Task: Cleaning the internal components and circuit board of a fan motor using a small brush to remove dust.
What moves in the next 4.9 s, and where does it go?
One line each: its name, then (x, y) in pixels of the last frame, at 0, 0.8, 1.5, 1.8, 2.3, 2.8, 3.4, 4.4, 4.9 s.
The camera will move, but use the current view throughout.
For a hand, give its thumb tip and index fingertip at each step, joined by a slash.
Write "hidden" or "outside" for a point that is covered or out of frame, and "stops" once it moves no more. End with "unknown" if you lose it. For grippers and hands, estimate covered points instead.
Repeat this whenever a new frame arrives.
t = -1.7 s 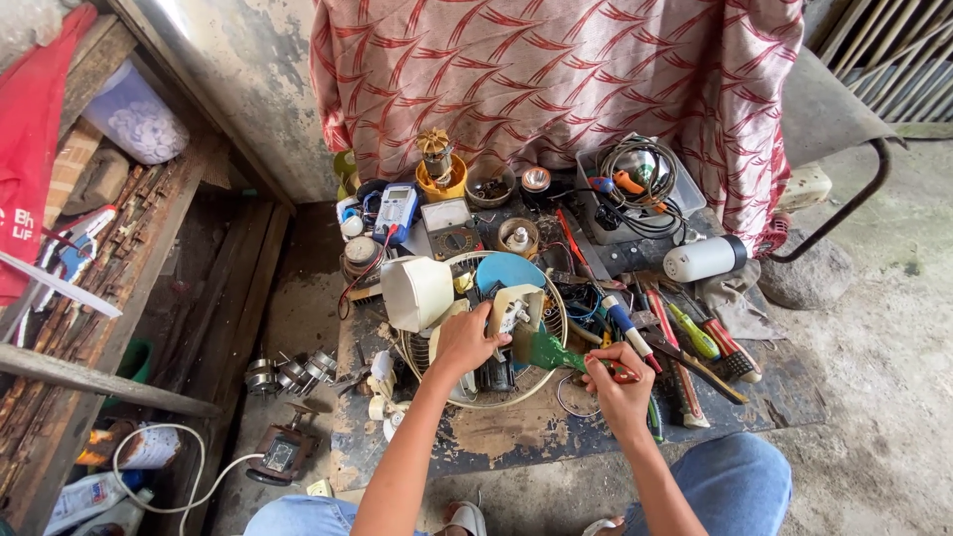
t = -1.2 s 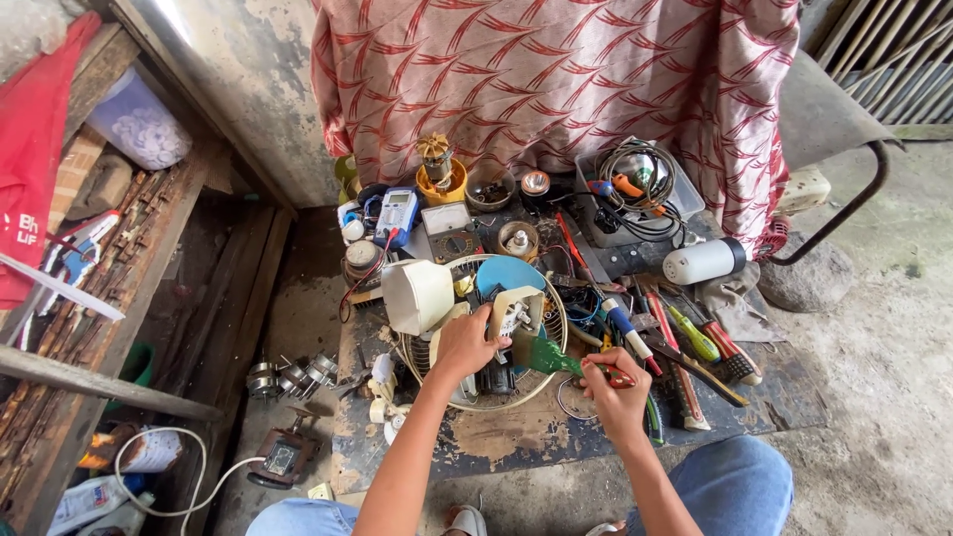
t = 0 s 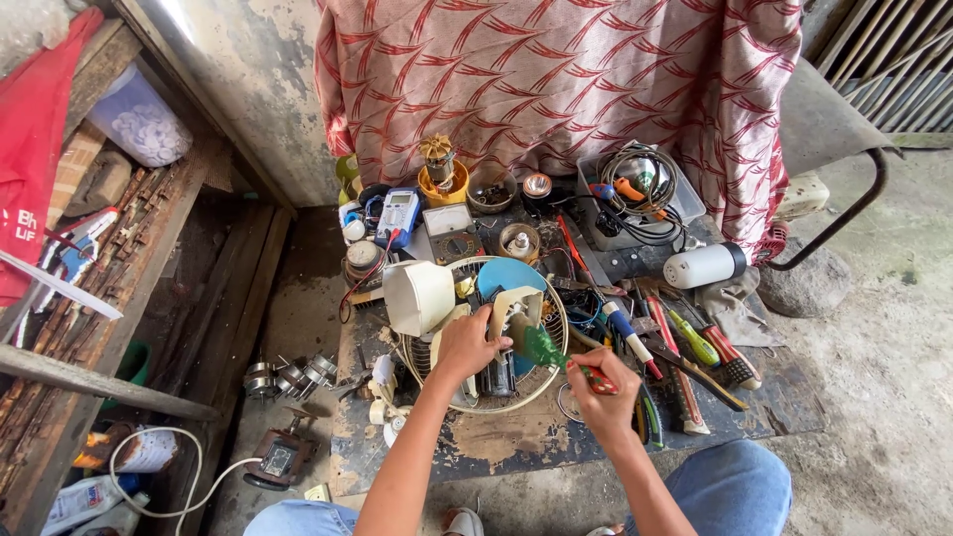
right hand: (575, 363)/(574, 365) (584, 365)/(579, 364) (566, 369)/(565, 370) (576, 368)/(574, 366) (577, 365)/(575, 366) (597, 361)/(594, 361) (573, 363)/(575, 364) (567, 369)/(568, 373) (572, 369)/(570, 371)

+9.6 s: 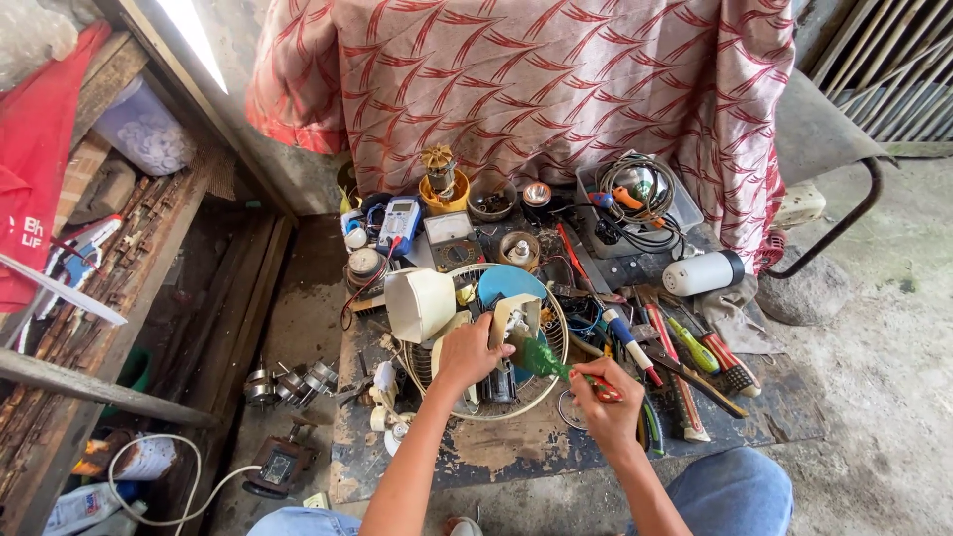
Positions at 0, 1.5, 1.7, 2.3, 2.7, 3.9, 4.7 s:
green paintbrush with red handle tip: (564, 371) (581, 351) (580, 349) (584, 347) (582, 347) (585, 353) (573, 350)
left hand: (516, 349)/(490, 339) (513, 350)/(494, 322) stops
right hand: (575, 373)/(575, 374) (608, 349)/(610, 350) (605, 351)/(608, 352) (611, 348)/(614, 349) (610, 346)/(612, 347) (614, 354)/(615, 359) (584, 350)/(583, 348)

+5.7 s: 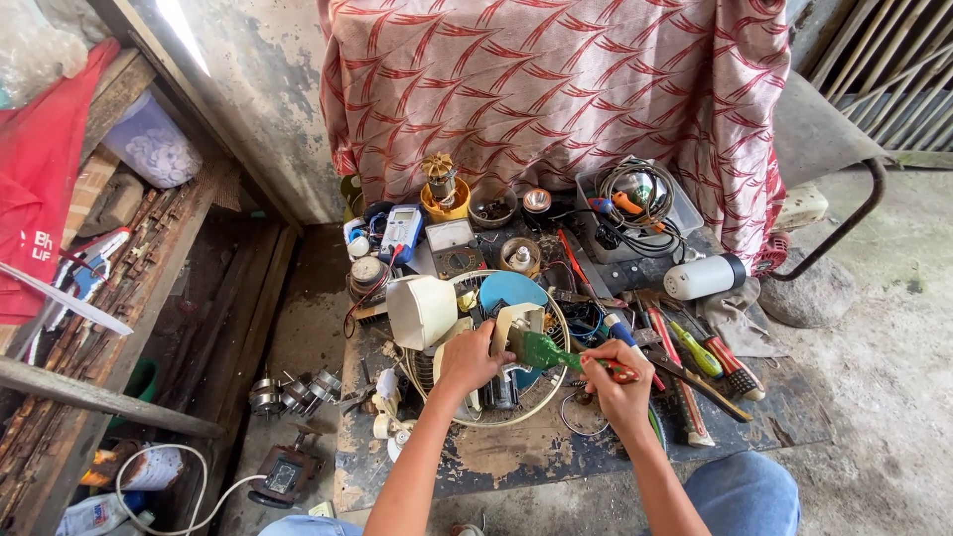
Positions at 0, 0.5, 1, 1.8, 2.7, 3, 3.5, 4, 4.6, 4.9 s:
green paintbrush with red handle tip: (570, 359) (573, 356) (569, 369) (574, 375) (571, 379) (573, 377) (572, 377) (570, 386) (573, 387) (554, 408)
right hand: (584, 361)/(584, 356) (591, 360)/(589, 358) (582, 368)/(580, 369) (589, 374)/(588, 376) (586, 377)/(586, 379) (591, 373)/(591, 375) (588, 375)/(586, 375) (583, 382)/(582, 383) (591, 396)/(588, 395) (569, 417)/(567, 416)

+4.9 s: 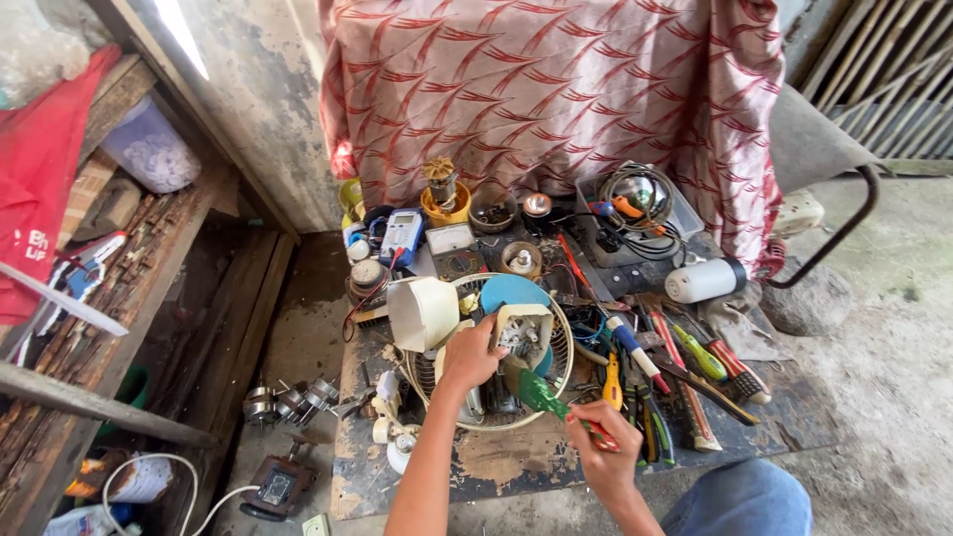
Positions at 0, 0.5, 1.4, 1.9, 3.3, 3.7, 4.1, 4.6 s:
green paintbrush with red handle tip: (557, 406) (547, 393) (537, 404) (570, 394) (547, 402) (544, 401) (563, 390) (551, 396)
right hand: (572, 416)/(570, 415) (556, 435)/(555, 425) (552, 435)/(532, 431) (596, 404)/(600, 396) (555, 438)/(555, 433) (554, 437)/(553, 431) (568, 421)/(571, 417) (568, 426)/(569, 425)

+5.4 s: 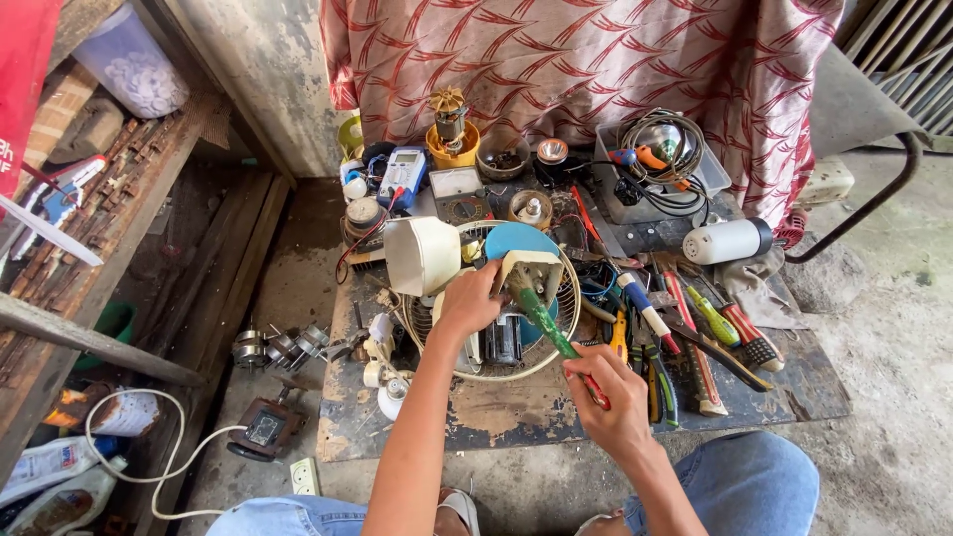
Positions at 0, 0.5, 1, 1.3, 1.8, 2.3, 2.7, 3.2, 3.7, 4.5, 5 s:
green paintbrush with red handle tip: (555, 333) (547, 328) (550, 333) (552, 334) (555, 364) (533, 353) (554, 357) (546, 354) (547, 347) (570, 336) (582, 319)
left hand: (498, 296)/(502, 269) (498, 297)/(503, 265) (497, 297)/(501, 268) (512, 300)/(499, 281) (506, 298)/(502, 272) (513, 280)/(506, 276) (508, 275)/(503, 260) (504, 270)/(510, 258) (509, 273)/(495, 276) stops
right hand: (573, 374)/(566, 366) (554, 365)/(551, 361) (561, 373)/(555, 365) (565, 371)/(560, 366) (567, 381)/(561, 380) (547, 394)/(543, 391) (567, 386)/(567, 384) (558, 377)/(557, 376) (557, 381)/(557, 379) (582, 358)/(580, 358) (625, 343)/(624, 341)

